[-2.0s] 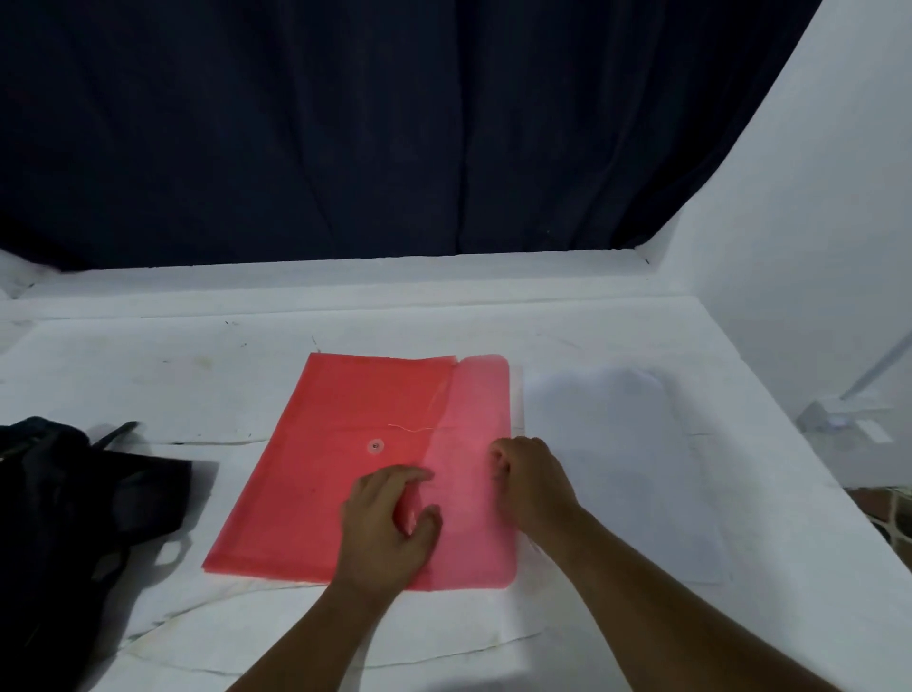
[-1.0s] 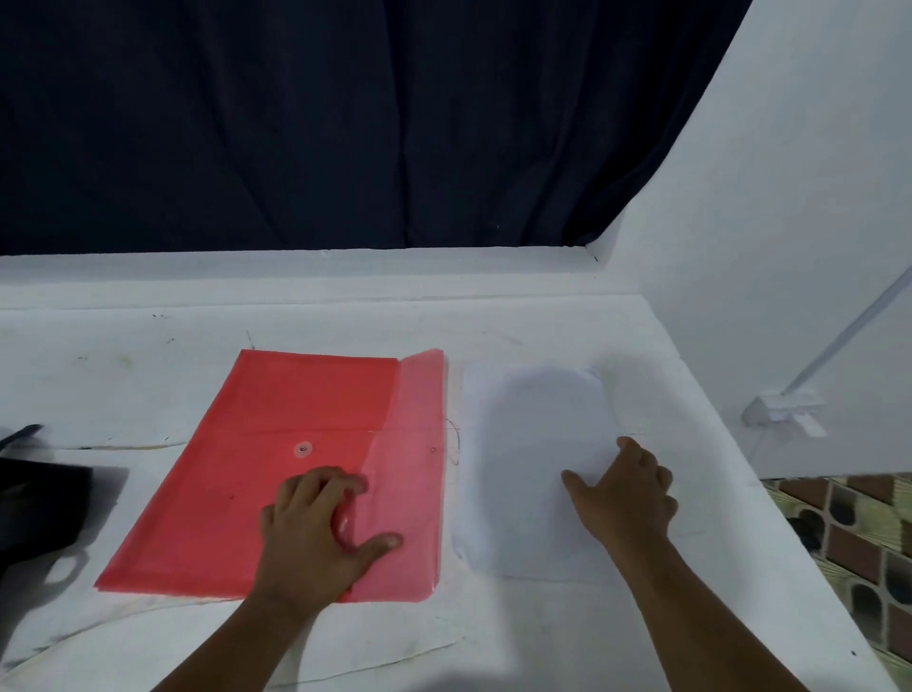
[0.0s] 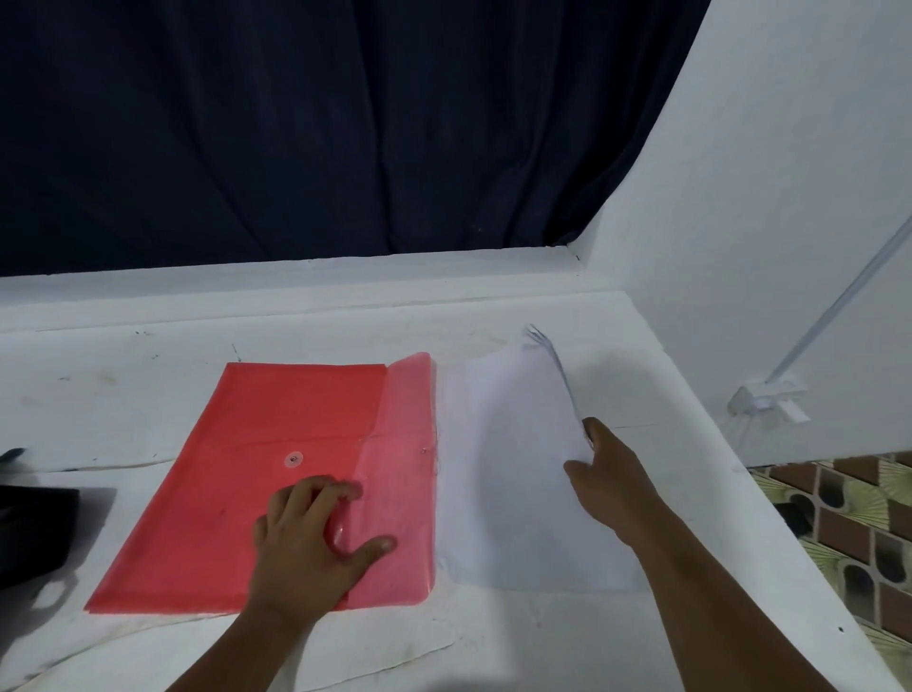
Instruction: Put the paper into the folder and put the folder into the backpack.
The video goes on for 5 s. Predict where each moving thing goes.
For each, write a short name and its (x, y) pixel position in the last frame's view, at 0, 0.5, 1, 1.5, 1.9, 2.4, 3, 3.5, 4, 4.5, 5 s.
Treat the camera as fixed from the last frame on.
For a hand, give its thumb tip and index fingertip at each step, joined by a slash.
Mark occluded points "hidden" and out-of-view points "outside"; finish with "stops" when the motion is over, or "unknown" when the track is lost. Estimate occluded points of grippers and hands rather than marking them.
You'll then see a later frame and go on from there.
red translucent plastic folder: (288, 479) (287, 480) (278, 480) (274, 480) (285, 475) (302, 489) (303, 505) (316, 510) (318, 506) (306, 505) (316, 497)
white paper sheets: (522, 464) (567, 348) (447, 429) (413, 461) (400, 469) (390, 480) (379, 500) (358, 509) (313, 504) (294, 506) (293, 499)
left hand: (393, 545)/(359, 499) (394, 545)/(360, 496) (388, 546)/(341, 500) (329, 511)/(332, 481) (317, 508)/(341, 467) (359, 513)/(382, 466) (363, 532)/(384, 492) (279, 504)/(272, 476) (191, 540)/(196, 500) (179, 543)/(200, 501) (196, 543)/(206, 513)
right hand: (579, 465)/(569, 447) (592, 388)/(602, 364) (478, 457)/(483, 428) (482, 448)/(458, 424) (463, 453)/(444, 434) (430, 465)/(446, 431) (437, 478)/(451, 456) (436, 486)/(447, 448) (412, 480)/(408, 454) (414, 486)/(402, 458) (416, 459)/(399, 456)

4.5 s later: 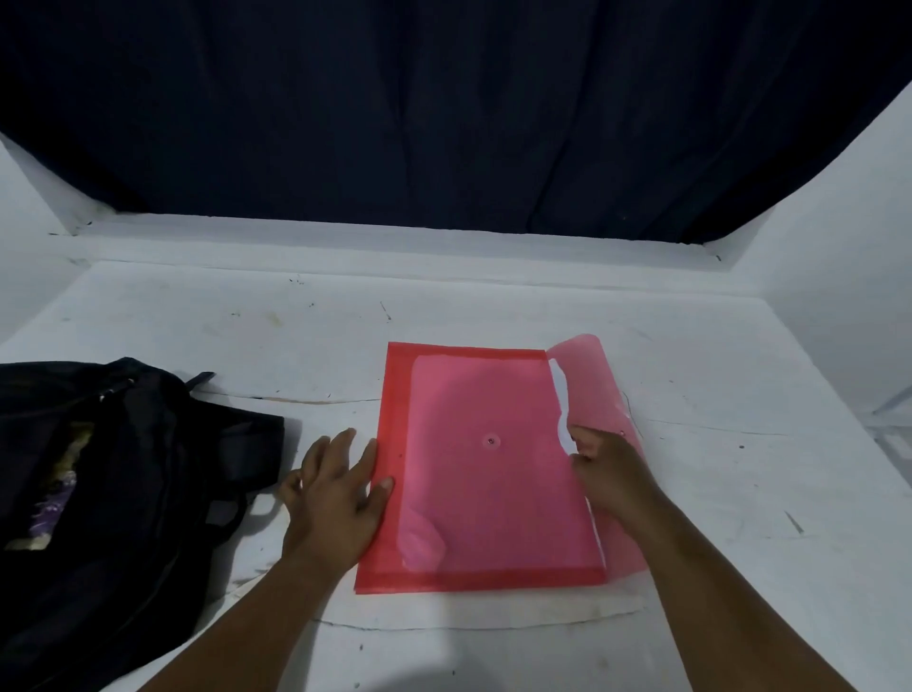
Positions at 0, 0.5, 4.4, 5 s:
red translucent plastic folder: (482, 462) (482, 456) (505, 467) (490, 477)
white paper sheets: (493, 461) (490, 455) (496, 459) (472, 473)
left hand: (383, 477)/(377, 444) (386, 481)/(376, 455) (395, 544)/(354, 485) (405, 567)/(377, 515)
right hand: (582, 460)/(563, 432) (583, 435)/(564, 430) (478, 553)/(437, 521) (585, 483)/(578, 443)

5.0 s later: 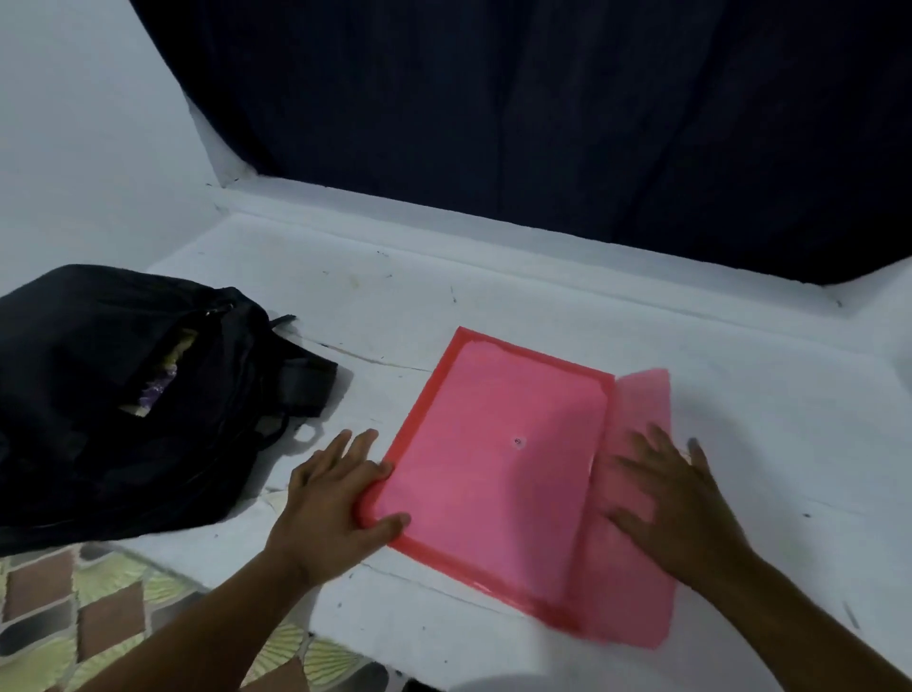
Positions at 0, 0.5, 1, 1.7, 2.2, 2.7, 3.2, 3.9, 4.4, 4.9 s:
red translucent plastic folder: (506, 464) (486, 468) (473, 498) (561, 517) (576, 515) stops
white paper sheets: (502, 459) (502, 459) (480, 495) (553, 524) (574, 526) stops
left hand: (405, 519)/(395, 468) (389, 515)/(379, 497) (417, 522)/(435, 475) (517, 549)/(502, 495) (554, 528)/(538, 440) stops
right hand: (602, 498)/(607, 457) (540, 482)/(544, 436) (527, 523)/(539, 470) (632, 498)/(609, 470) (623, 510)/(624, 510) (679, 467)/(709, 503) (647, 467)/(630, 438) (606, 474)/(594, 474) (588, 501)/(580, 500) (579, 481)/(580, 502)

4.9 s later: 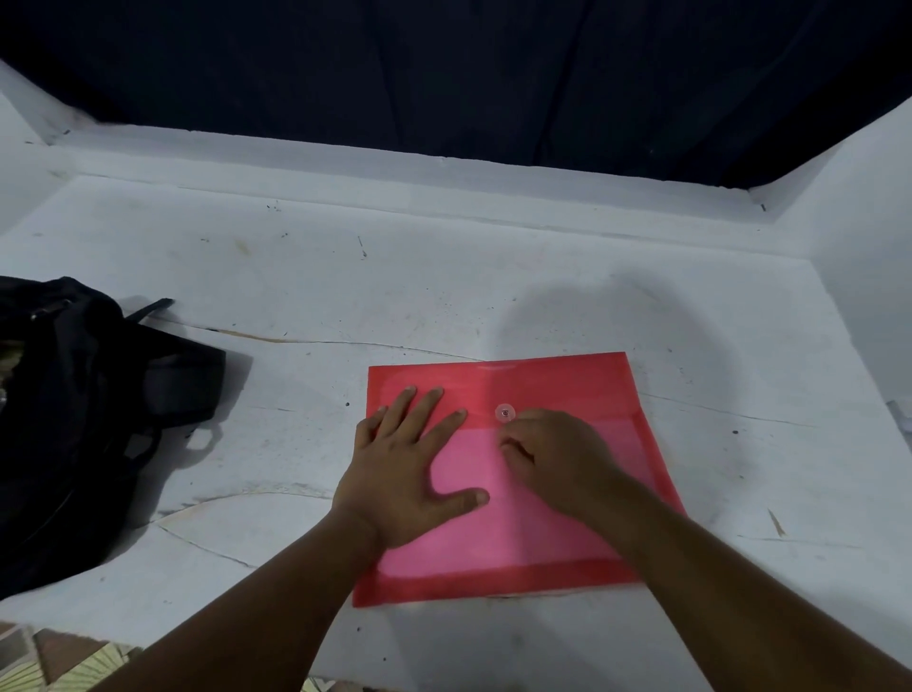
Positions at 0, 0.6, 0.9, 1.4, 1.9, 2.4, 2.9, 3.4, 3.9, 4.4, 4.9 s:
right hand: (512, 439)/(516, 460) (500, 403)/(489, 402) (497, 399)/(488, 402) (515, 397)/(513, 399) (535, 420)/(521, 419) (505, 458)/(510, 471) (499, 418)/(495, 422) (491, 409)/(488, 398) (500, 392)/(504, 392) (536, 425)/(530, 442) (501, 436)/(500, 445)

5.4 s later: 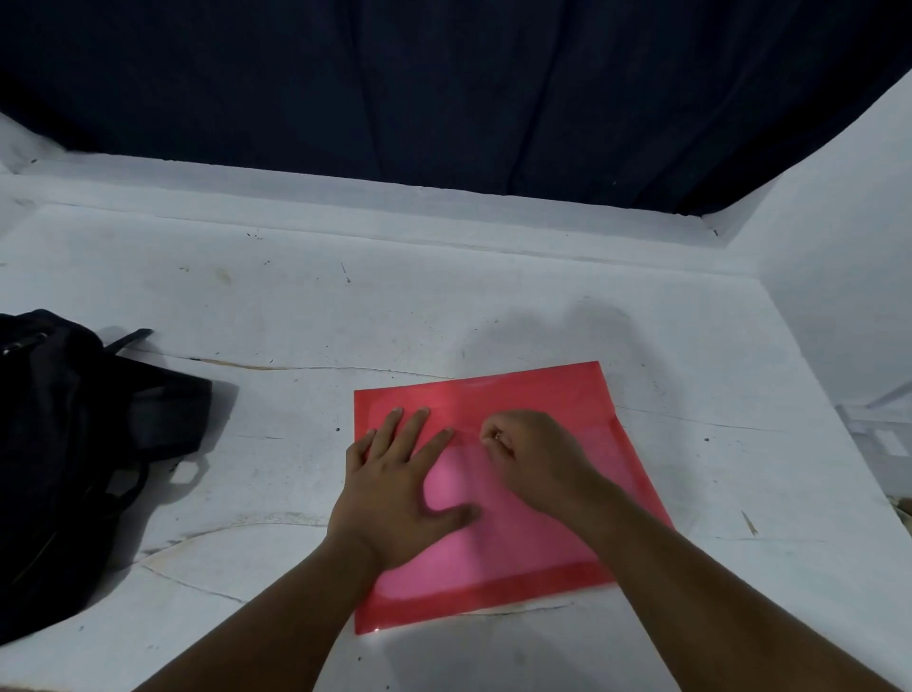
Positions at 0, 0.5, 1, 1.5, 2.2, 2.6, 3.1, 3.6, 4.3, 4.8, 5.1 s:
left hand: (479, 505)/(451, 421) (480, 506)/(450, 420) (480, 504)/(451, 424) (479, 506)/(451, 419) (481, 504)/(450, 420) (479, 505)/(450, 422) (481, 506)/(451, 427) (480, 505)/(451, 424) (480, 504)/(451, 424) (394, 456)/(359, 460) (414, 517)/(383, 489)
right hand: (491, 437)/(487, 451) (526, 453)/(520, 463) (487, 449)/(485, 448) (506, 431)/(504, 446) (499, 453)/(499, 453) (492, 445)/(495, 453) (488, 443)/(486, 454) (497, 436)/(499, 450) (492, 431)/(501, 445) (579, 455)/(578, 426) (587, 454)/(620, 413)

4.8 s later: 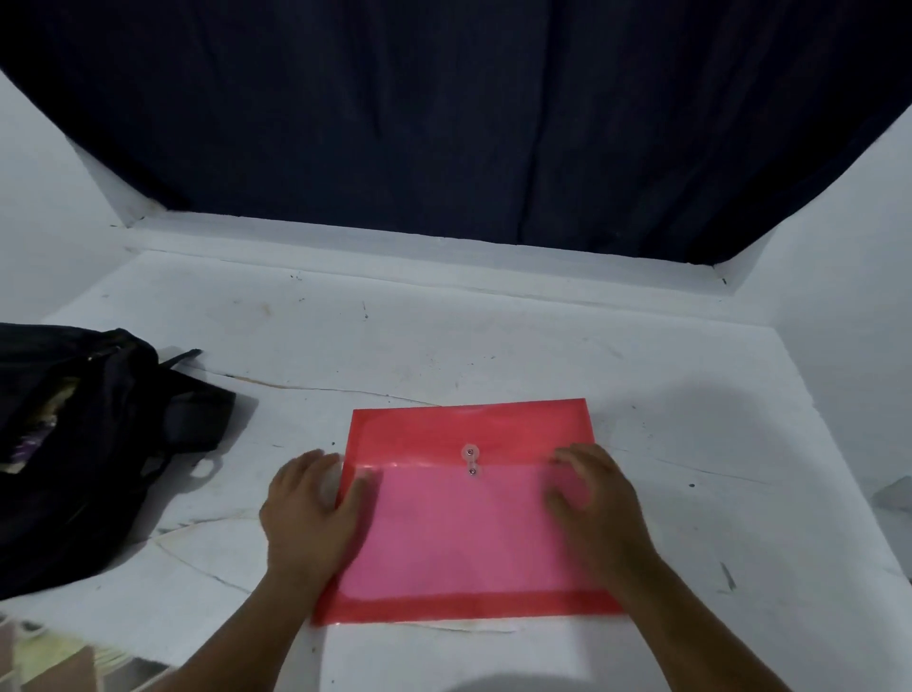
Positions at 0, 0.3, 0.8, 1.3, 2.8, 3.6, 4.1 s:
red translucent plastic folder: (473, 507) (473, 514) (351, 494) (217, 379) (225, 366) (200, 398) (131, 406)
white paper sheets: (473, 519) (473, 519) (352, 520) (209, 402) (214, 385) (200, 420) (134, 425)
black backpack: (86, 442) (86, 442) (86, 442) (86, 442) outside outside outside
left hand: (366, 465)/(344, 470) (380, 524)/(358, 497) (193, 539)/(171, 493) outside outside (17, 461)/(10, 462) outside
right hand: (547, 485)/(548, 456) (560, 486)/(602, 450) (472, 487)/(458, 460) (311, 405)/(311, 397) (268, 401)/(275, 391) (271, 386)/(265, 387) (208, 350)/(181, 350)

